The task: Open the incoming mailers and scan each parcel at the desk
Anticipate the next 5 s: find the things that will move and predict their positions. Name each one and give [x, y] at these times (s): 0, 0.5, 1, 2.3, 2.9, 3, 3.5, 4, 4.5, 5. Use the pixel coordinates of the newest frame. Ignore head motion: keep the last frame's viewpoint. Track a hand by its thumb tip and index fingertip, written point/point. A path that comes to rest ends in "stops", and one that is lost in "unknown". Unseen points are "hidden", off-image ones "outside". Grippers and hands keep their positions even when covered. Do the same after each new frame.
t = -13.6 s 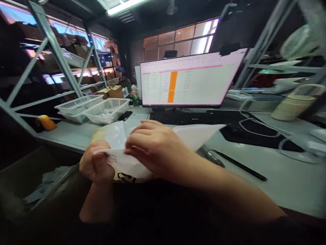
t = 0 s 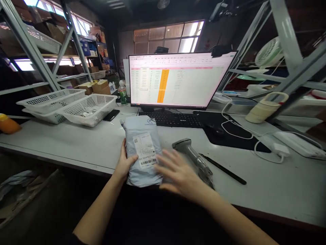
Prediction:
grey barcode scanner: [193, 155] [186, 155] [181, 160] [177, 153] stops
black pen-style knife: [224, 169] [224, 169] [224, 169] [224, 169] [224, 169] [210, 156] [205, 155] [164, 163] [152, 148] [139, 138]
grey poly mailer: [142, 150] [124, 143] [126, 145] [128, 145] [130, 150] [129, 148] [131, 161] [132, 164] [133, 166] [124, 162]
left hand: [136, 154]/[126, 140] [129, 152]/[110, 142] [129, 151]/[111, 142] [127, 149]/[115, 142] [120, 148]/[116, 144] [121, 149]/[115, 143] [114, 170]/[125, 166] [111, 153]/[107, 141] [127, 150]/[128, 144] [114, 143]/[113, 146]
right hand: [156, 181]/[150, 169] [182, 156]/[177, 145] [185, 171]/[170, 150] [192, 129]/[188, 127] [204, 152]/[200, 143] [211, 160]/[207, 151] [198, 143]/[195, 138] [154, 155]/[152, 150] [148, 152]/[144, 139] [141, 136]/[138, 127]

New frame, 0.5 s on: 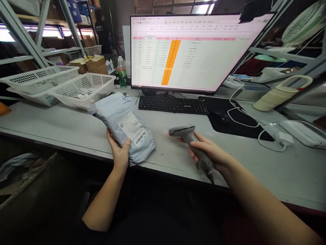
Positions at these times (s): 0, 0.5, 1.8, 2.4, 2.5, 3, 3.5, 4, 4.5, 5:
grey barcode scanner: [193, 142] [191, 148] [183, 139] stops
black pen-style knife: [225, 151] [225, 151] [225, 151] [225, 151] [217, 143] [227, 144] [171, 151] [157, 134] [143, 122] [121, 139]
grey poly mailer: [124, 127] [126, 129] [128, 130] [131, 135] [129, 133] [132, 147] [133, 149] [133, 151] [124, 147] [118, 154]
left hand: [130, 137]/[109, 126] [129, 136]/[110, 126] [127, 134]/[115, 126] [120, 133]/[115, 129] [120, 134]/[114, 128] [114, 155]/[126, 152] [110, 137]/[105, 125] [127, 136]/[128, 129] [113, 128]/[112, 131] [99, 155]/[101, 143]
right hand: [188, 142]/[182, 131] [195, 160]/[176, 137] [198, 114]/[194, 111] [208, 138]/[205, 128] [215, 146]/[211, 137] [210, 129]/[206, 123] [157, 141]/[155, 135] [150, 137]/[147, 124] [143, 121]/[140, 111] [128, 136]/[126, 136]

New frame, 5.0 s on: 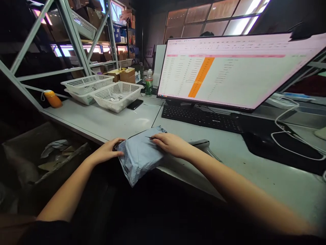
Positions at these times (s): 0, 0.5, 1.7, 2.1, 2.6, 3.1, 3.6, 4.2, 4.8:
black pen-style knife: [152, 138] [149, 136] [151, 138] [149, 141] [184, 138] [223, 135] [250, 166] stops
grey poly mailer: [141, 154] [141, 154] [143, 153] [143, 151] [139, 154] [154, 155] [152, 154] [157, 146] [145, 157]
left hand: [124, 151]/[126, 141] [118, 145]/[122, 141] [133, 147]/[136, 149] [130, 148]/[136, 149] [130, 146]/[136, 146] [127, 148]/[133, 147] [141, 149]/[139, 143] [126, 131]/[129, 129] [147, 143]/[161, 136]
right hand: [153, 139]/[150, 139] [152, 139]/[148, 138] [152, 141]/[148, 138] [157, 146]/[147, 142] [159, 140]/[150, 140] [223, 139]/[219, 135] [172, 153]/[168, 148] [154, 162]/[160, 162] [151, 162]/[158, 163]

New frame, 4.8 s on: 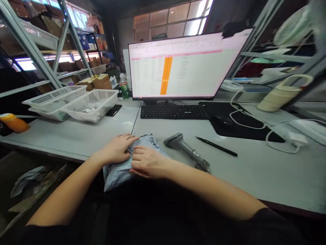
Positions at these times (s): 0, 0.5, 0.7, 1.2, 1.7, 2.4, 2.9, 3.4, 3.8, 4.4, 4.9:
grey barcode scanner: [186, 149] [186, 149] [186, 149] [186, 149] [186, 149] [186, 149] [186, 149] [192, 145] [186, 146] [194, 141] [194, 147]
grey poly mailer: [128, 163] [135, 152] [145, 160] [145, 155] [145, 156] [145, 146] [129, 157] [128, 163] stops
light blue wrapped box: [125, 151] [125, 151] [125, 151] [140, 151] [140, 153] [133, 144] [99, 126] [139, 139] [138, 139] stops
left hand: [127, 149]/[139, 138] [122, 132]/[125, 134] [99, 130]/[102, 133] [128, 159]/[126, 162] [123, 154]/[116, 142] [120, 156]/[109, 136] [76, 137]/[70, 127] [129, 142]/[113, 129] [129, 144]/[116, 131] stops
right hand: [130, 170]/[138, 168] [134, 174]/[144, 175] [152, 177]/[163, 181] [152, 146]/[153, 130] [160, 144]/[162, 135] [175, 124]/[174, 129] [154, 136]/[157, 136] [182, 142]/[187, 130] [182, 154]/[182, 131] [190, 150]/[190, 128] [195, 121]/[192, 115]

